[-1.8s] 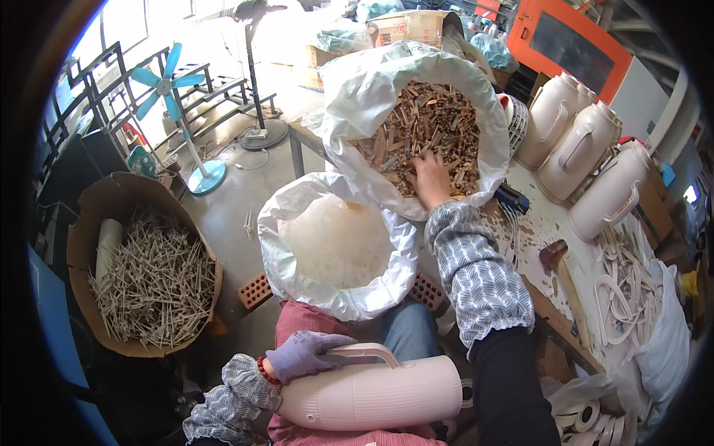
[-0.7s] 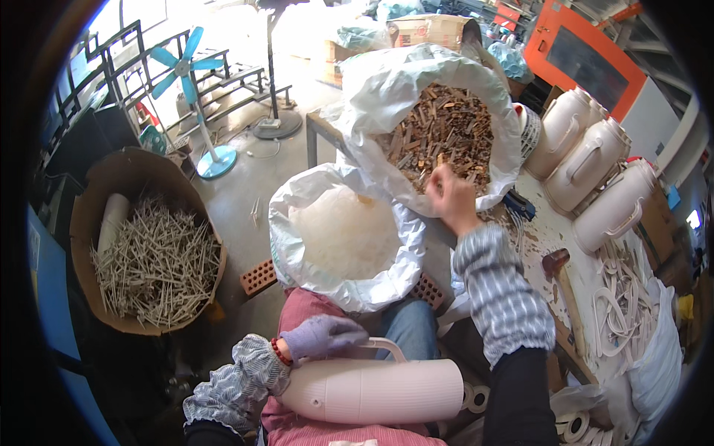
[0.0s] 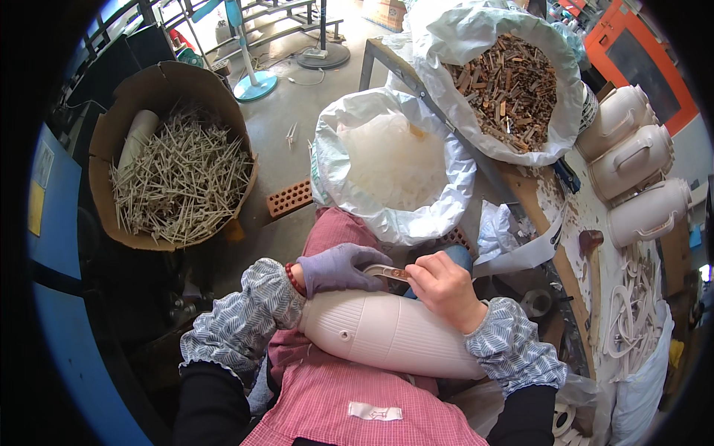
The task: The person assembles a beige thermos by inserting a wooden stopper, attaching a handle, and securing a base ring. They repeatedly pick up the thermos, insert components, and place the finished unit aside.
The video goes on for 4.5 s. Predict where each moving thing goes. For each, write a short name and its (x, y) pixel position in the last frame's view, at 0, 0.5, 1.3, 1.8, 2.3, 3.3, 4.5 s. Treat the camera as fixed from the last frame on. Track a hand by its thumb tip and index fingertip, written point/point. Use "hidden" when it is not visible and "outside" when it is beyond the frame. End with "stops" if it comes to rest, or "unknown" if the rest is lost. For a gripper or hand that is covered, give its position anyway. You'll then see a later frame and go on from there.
beige thermos shell: (390, 334) (393, 335) (403, 303) (373, 301) (418, 303) (540, 282) (496, 279)
wooden-handled mallet: (594, 273) (594, 273) (594, 273) (594, 273) (594, 273) (580, 254) (580, 307)
copper-coloured trim strip: (393, 273) (391, 275) hidden hidden hidden hidden (480, 203)
copper-coloured trim strip: hidden hidden (485, 119) (366, 334) (454, 290) (540, 233) hidden
left hand: (380, 289)/(389, 262) (381, 283)/(382, 274) (350, 327)/(371, 304) (348, 349)/(351, 316) (370, 332)/(387, 303) (475, 201)/(486, 185) (399, 211)/(404, 196)
right hand: (413, 278)/(411, 269) (406, 284)/(403, 274) (484, 126)/(488, 121) (384, 347)/(378, 338) (389, 341)/(398, 311) (566, 250)/(574, 247) (556, 422)/(564, 414)

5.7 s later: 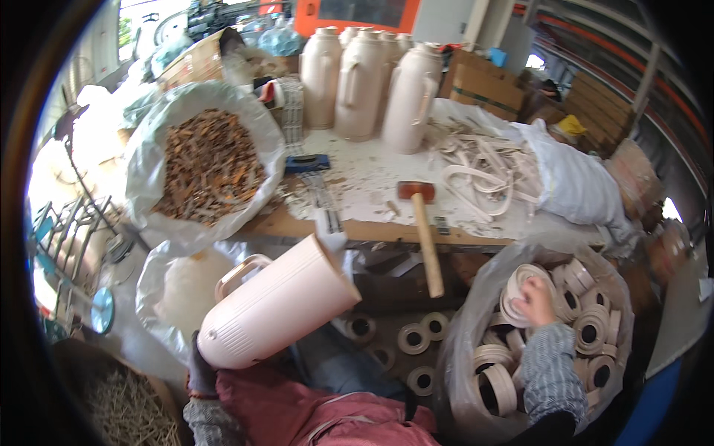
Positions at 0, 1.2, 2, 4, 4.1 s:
beige thermos shell: (279, 304) (208, 390) (302, 387) (283, 398) (284, 399)
beige round base ring: (524, 294) (302, 314) hidden hidden hidden
beige arched carrying handle: hidden hidden (443, 138) (242, 285) (241, 285)
left hand: (195, 332)/(210, 326) (171, 441)/(158, 427) (309, 443)/(281, 396) (237, 374)/(243, 366) (242, 376)/(241, 367)
right hand: (515, 304)/(525, 299) (281, 297)/(269, 313) (420, 176)/(421, 173) (288, 337)/(274, 333) (290, 334)/(273, 331)

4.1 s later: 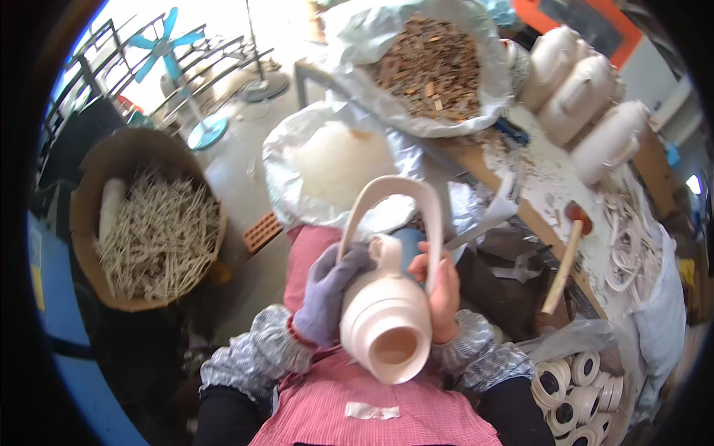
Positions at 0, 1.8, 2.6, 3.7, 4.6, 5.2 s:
beige thermos shell: (385, 312) hidden (593, 129) stops
beige thermos shell: hidden outside (265, 275) (171, 269) (388, 203) (384, 222)
beige arched carrying handle: (396, 186) hidden (613, 146) stops
translucent sealing ring: hidden hidden hidden (346, 187) (447, 182) hidden
left hand: (361, 264)/(364, 255) outside (199, 300)/(174, 284) (119, 250)/(102, 237) (439, 232)/(432, 159) (435, 263)/(446, 208)

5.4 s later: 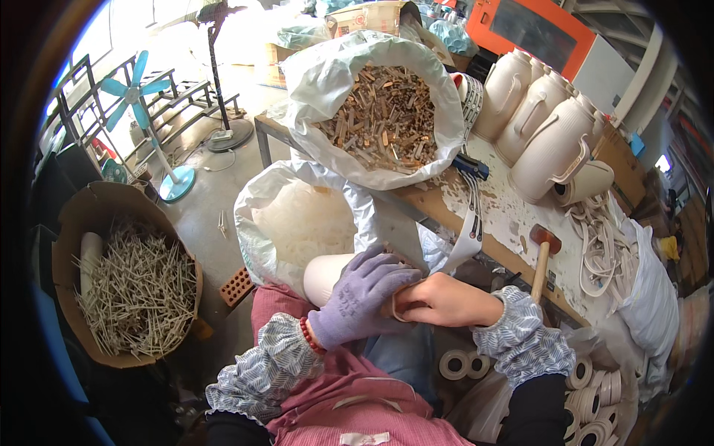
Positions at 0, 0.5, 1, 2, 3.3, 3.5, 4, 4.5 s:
beige thermos shell: (351, 283) (344, 367) (368, 369) (365, 375) (346, 376) (334, 378) (329, 358) (338, 358)
copper-coloured trim strip: hidden hidden (351, 267) (339, 328) hidden hidden hidden hidden
copper-coloured trim strip: hidden hidden hidden hidden (317, 338) (321, 361) (329, 394) hidden
left hand: (404, 318)/(412, 271) (237, 349)/(241, 337) (350, 326)/(352, 314) (333, 340)/(337, 326) (316, 335)/(323, 321) (325, 356)/(331, 337) (324, 407)/(319, 382) (323, 400)/(322, 376)
right hand: (406, 313)/(393, 306) (412, 144)/(406, 137) (354, 259)/(353, 255) (358, 328)/(359, 325) (337, 359)/(313, 339) (329, 361)/(312, 350) (340, 403)/(343, 392) (346, 400)/(338, 377)

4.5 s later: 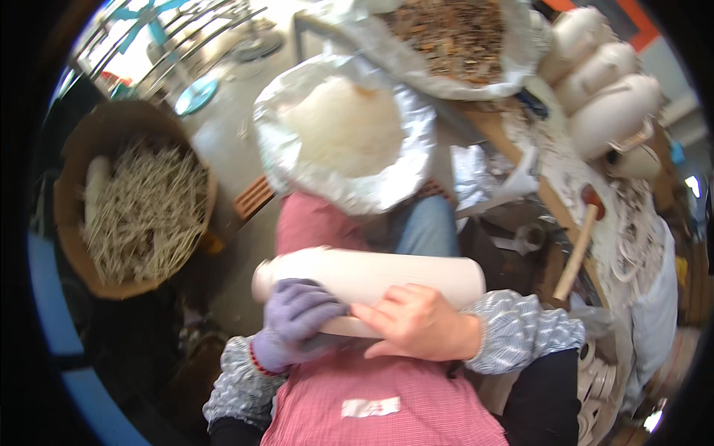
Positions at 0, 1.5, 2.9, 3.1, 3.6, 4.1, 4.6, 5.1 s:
beige thermos shell: (370, 288) (371, 238) (357, 237) (336, 232) (327, 247) (312, 245) (298, 233) (312, 233)
copper-coloured trim strip: hidden hidden hidden hidden (350, 211) (301, 206) (257, 202) hidden
beige round base ring: hidden hidden hidden hidden (549, 370) (435, 350) (407, 341) (406, 189)
small dark label sticker: hidden hidden (344, 230) (322, 237) (282, 250) hidden hidden hidden
left hand: (345, 339)/(349, 309) (381, 120)/(361, 127) (330, 232)/(331, 157) (306, 229)/(308, 157) (274, 150)/(273, 143) (238, 186)/(246, 187) (210, 254)/(224, 244) (227, 266)/(239, 260)
right hand: (372, 342)/(367, 313) (536, 165)/(541, 149) (348, 226)/(358, 224) (335, 220)/(354, 207) (532, 373)/(552, 348) (462, 334)/(456, 313) (426, 371)/(408, 342) (402, 228)/(410, 196)

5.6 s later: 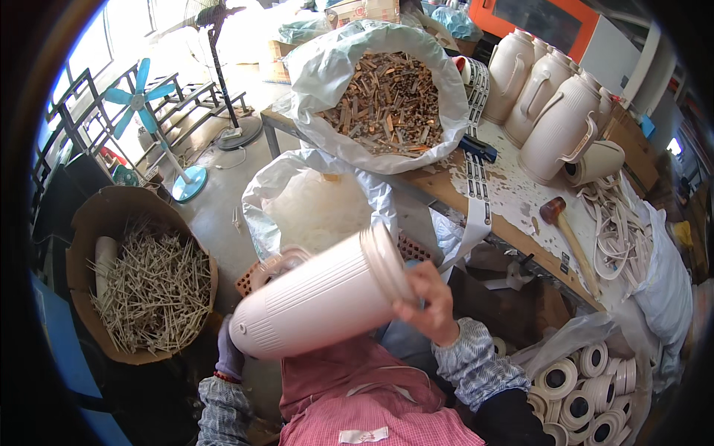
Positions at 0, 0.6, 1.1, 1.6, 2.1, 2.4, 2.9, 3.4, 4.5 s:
beige thermos shell: (316, 297) (323, 302) (313, 283) (382, 326) (391, 370) (391, 370) (345, 375) (330, 373) (531, 130)
beige round base ring: (387, 265) (382, 264) (408, 256) hidden hidden hidden hidden hidden hidden
beige arched carrying handle: (582, 143) (582, 143) (582, 143) (582, 143) (545, 240) (434, 224) (338, 265) (397, 168) (576, 120)
beige arched carrying handle: hidden hidden hidden hidden (555, 270) (444, 229) (330, 269) (328, 218) hidden
left hand: (235, 319)/(245, 316) (250, 331)/(256, 328) (195, 306)/(201, 284) (328, 365)/(349, 293) (449, 293)/(475, 264) (375, 314)/(381, 302) (322, 346)/(326, 337) (288, 343)/(289, 324) (250, 445)/outside
right hand: (390, 305)/(398, 280) (378, 301)/(383, 274) (398, 251)/(386, 250) (596, 269)/(595, 251) (577, 249)/(548, 223) (450, 313)/(435, 296) (390, 331)/(380, 322) (388, 275)/(364, 258) (552, 139)/(560, 141)

